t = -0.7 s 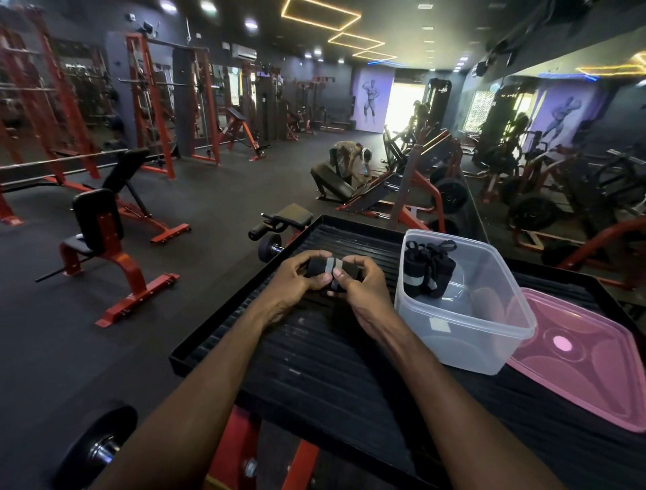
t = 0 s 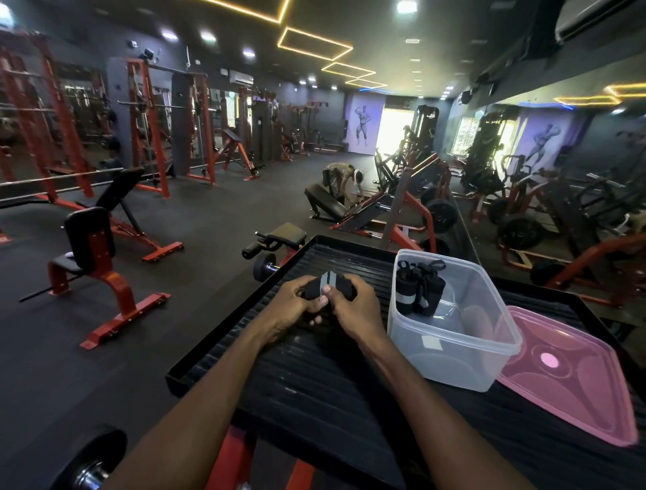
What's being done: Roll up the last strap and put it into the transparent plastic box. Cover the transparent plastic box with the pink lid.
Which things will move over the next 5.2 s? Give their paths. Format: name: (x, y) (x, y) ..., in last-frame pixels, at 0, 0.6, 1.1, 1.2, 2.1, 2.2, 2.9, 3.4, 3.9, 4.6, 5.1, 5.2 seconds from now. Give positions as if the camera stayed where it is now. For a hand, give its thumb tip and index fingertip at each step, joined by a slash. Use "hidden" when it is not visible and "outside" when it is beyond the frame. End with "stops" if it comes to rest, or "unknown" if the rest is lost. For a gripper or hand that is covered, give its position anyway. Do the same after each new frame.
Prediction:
black strap with grey stripes: (329, 286) (365, 255) (408, 270) (413, 272) (409, 303) stops
black strap with grey stripes: (323, 319) (323, 319) (323, 319) (323, 319) (351, 300) (353, 299) (359, 264) (416, 251) (451, 290) (431, 305) (434, 310) (434, 310)
left hand: (326, 301)/(330, 288) (348, 252)/(348, 250) (369, 276)/(373, 275) (363, 279)/(367, 278) (363, 295)/(337, 292) (364, 297)/(341, 293) (360, 277)/(355, 245) (414, 263)/(400, 233) (412, 272)/(417, 276) (407, 273)/(411, 276) (433, 257)/(436, 260) (457, 262)/(461, 264)
right hand: (327, 286)/(331, 285) (360, 245)/(365, 246) (412, 258)/(421, 261) (420, 258)/(431, 261) (403, 307)/(427, 273) (402, 304)/(424, 274) (374, 273)/(377, 250) (405, 274)/(411, 248) (443, 302)/(449, 282) (442, 316)/(439, 298) (496, 281)/(492, 283) (515, 285)/(510, 287)

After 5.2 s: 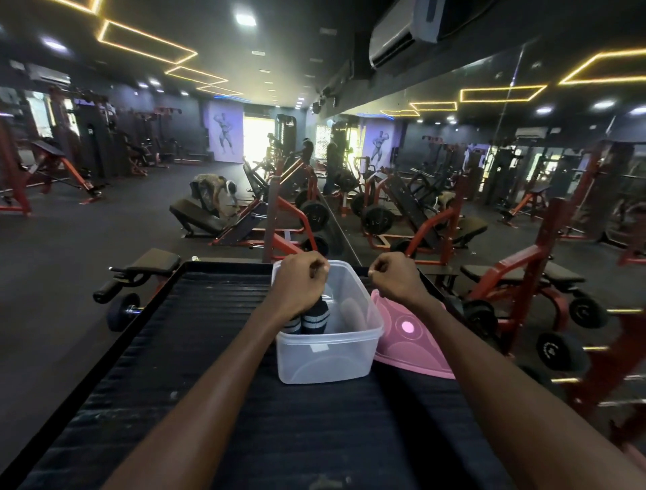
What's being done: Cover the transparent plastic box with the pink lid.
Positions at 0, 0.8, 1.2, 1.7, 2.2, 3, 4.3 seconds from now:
pink plastic lid: (409, 332) (428, 315) (458, 270) (394, 235) (347, 273) (329, 291) (326, 295)
left hand: (325, 267)/(328, 268) (389, 287)/(394, 293) (389, 281)/(393, 286) (345, 252)/(348, 248) (294, 274)/(292, 279) (281, 288)/(271, 296) (289, 279)/(282, 274)
right hand: (373, 275)/(370, 278) (395, 346)/(396, 338) (451, 236)/(458, 237) (416, 247)/(422, 236) (374, 274)/(372, 284) (359, 296)/(370, 289) (326, 286)/(340, 274)

